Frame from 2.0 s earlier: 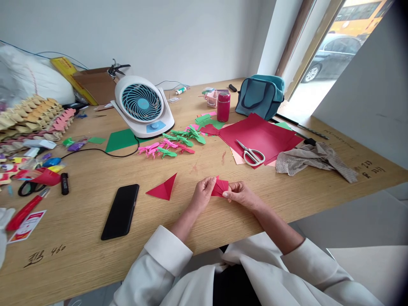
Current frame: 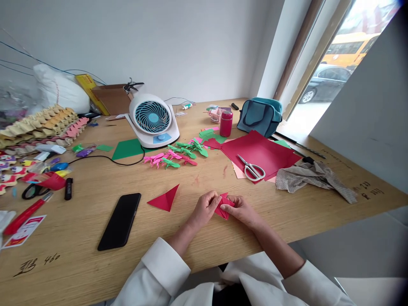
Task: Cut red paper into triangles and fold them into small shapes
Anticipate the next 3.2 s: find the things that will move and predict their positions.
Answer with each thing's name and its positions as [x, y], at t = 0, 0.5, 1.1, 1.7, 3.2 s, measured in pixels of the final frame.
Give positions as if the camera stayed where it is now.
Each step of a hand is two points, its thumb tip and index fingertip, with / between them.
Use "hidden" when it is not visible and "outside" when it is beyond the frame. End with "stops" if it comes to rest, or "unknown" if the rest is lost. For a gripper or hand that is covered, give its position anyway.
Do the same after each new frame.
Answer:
left hand: [222, 196]/[215, 205] [221, 195]/[213, 205] [217, 193]/[211, 203] [220, 194]/[217, 199] [223, 198]/[220, 198]
right hand: [221, 207]/[221, 211] [221, 208]/[225, 213] [220, 210]/[228, 216] [219, 215]/[229, 214] [224, 196]/[226, 198]

